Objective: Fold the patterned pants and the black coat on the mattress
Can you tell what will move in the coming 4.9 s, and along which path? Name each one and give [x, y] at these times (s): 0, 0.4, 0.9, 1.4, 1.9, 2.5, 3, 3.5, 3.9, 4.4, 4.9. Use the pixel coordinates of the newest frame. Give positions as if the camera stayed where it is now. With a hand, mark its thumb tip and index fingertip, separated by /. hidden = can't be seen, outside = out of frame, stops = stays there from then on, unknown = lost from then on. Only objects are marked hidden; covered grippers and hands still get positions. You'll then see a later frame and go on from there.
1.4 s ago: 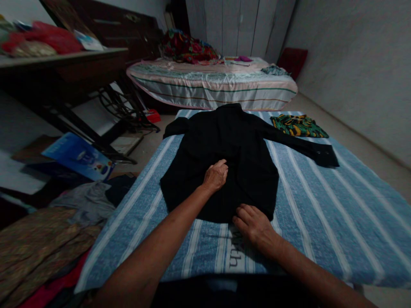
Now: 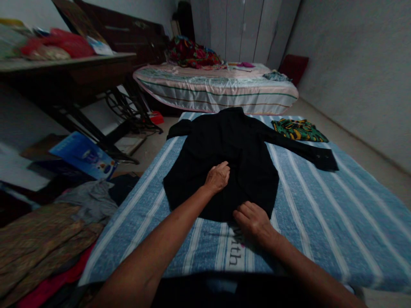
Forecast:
left hand: [228, 172]/[230, 172] [229, 172]/[230, 172] [228, 172]/[230, 171] [230, 173]/[231, 170] [231, 187]/[231, 174] [231, 198]/[232, 180] [228, 212]/[232, 193] [220, 227]/[225, 219] [221, 224]/[222, 225] [220, 223]/[222, 226] [224, 228]/[224, 231]
right hand: [238, 216]/[234, 218] [234, 218]/[231, 217] [229, 216]/[229, 218] [230, 224]/[229, 227] [234, 222]/[232, 220] [283, 204]/[283, 204] [290, 213]/[289, 210] [286, 212]/[287, 213] [286, 214]/[286, 215] stops

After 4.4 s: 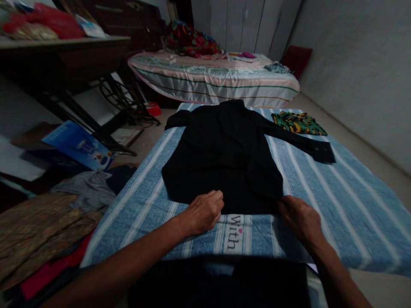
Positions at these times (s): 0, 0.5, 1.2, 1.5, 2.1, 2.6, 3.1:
left hand: [218, 211]/[219, 213] [222, 215]/[222, 218] [220, 216]/[221, 218] [191, 184]/[195, 180] [163, 181]/[168, 177] [167, 190]/[165, 180] [163, 191]/[170, 187]
right hand: [281, 203]/[281, 203] [280, 204]/[281, 205] [224, 222]/[220, 205] [223, 223]/[220, 208] [223, 222]/[219, 208] [242, 193]/[243, 184] [277, 184]/[271, 182]

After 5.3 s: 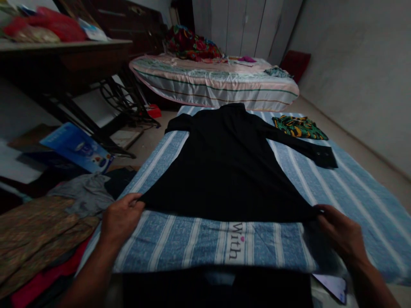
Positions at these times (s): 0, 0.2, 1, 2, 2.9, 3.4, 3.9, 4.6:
left hand: [140, 201]/[141, 196] [142, 194]/[141, 191] [132, 207]/[139, 204] [126, 209]/[131, 214] [234, 194]/[237, 175] unknown
right hand: [318, 216]/[315, 210] [321, 207]/[316, 201] [318, 222]/[309, 216] [316, 222]/[308, 217] [261, 134]/[264, 139] [265, 134]/[263, 136] [268, 133]/[268, 133] [264, 142]/[265, 138]

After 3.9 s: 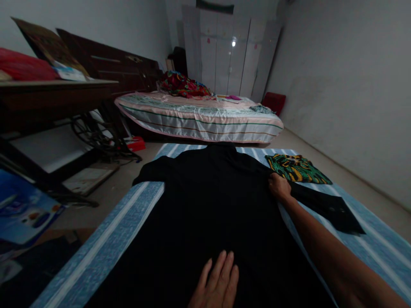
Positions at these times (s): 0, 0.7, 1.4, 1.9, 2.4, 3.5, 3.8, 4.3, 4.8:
black long-sleeved coat: [217, 217] [216, 223] [216, 223] [220, 222] [220, 222] [216, 226] stops
left hand: outside/[239, 270] outside/[244, 272] outside/[253, 280] outside/[254, 281] outside/[248, 282] outside outside outside/[249, 307] unknown
right hand: [270, 180]/[269, 179] [268, 195]/[268, 188] [298, 236]/[291, 230] [315, 297]/[302, 277] outside [290, 288]/[291, 263] [258, 274]/[257, 248] [257, 254]/[258, 232] [230, 232]/[233, 216]

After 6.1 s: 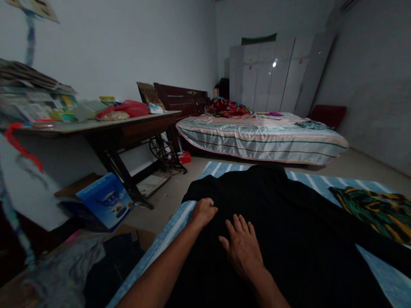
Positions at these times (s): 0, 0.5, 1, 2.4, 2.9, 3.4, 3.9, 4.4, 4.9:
black long-sleeved coat: [268, 240] [270, 242] [270, 241] [270, 241] [267, 238] [264, 230] stops
left hand: [215, 209]/[214, 210] [220, 205]/[215, 204] [222, 211]/[211, 192] [216, 210]/[207, 192] [211, 202]/[212, 206] [208, 202]/[209, 203] [212, 203]/[208, 202] [210, 216]/[205, 215] [211, 217]/[207, 215]
right hand: [222, 236]/[227, 221] [222, 236]/[227, 222] [222, 237]/[227, 222] [222, 238]/[226, 221] [223, 233]/[226, 217] [238, 226]/[241, 211] [226, 230]/[233, 214] [226, 230]/[232, 215] unknown

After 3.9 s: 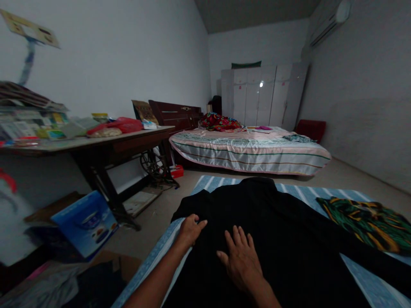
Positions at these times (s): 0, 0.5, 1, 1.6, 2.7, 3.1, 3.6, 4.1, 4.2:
black long-sleeved coat: [259, 246] [260, 249] [260, 249] [267, 261] [273, 275] [273, 277] [274, 285] [277, 293] [278, 295]
left hand: [205, 221]/[201, 220] [203, 236]/[197, 235] [204, 237]/[200, 235] [206, 237]/[201, 233] [207, 251]/[196, 256] [196, 289]/[182, 281] outside outside outside

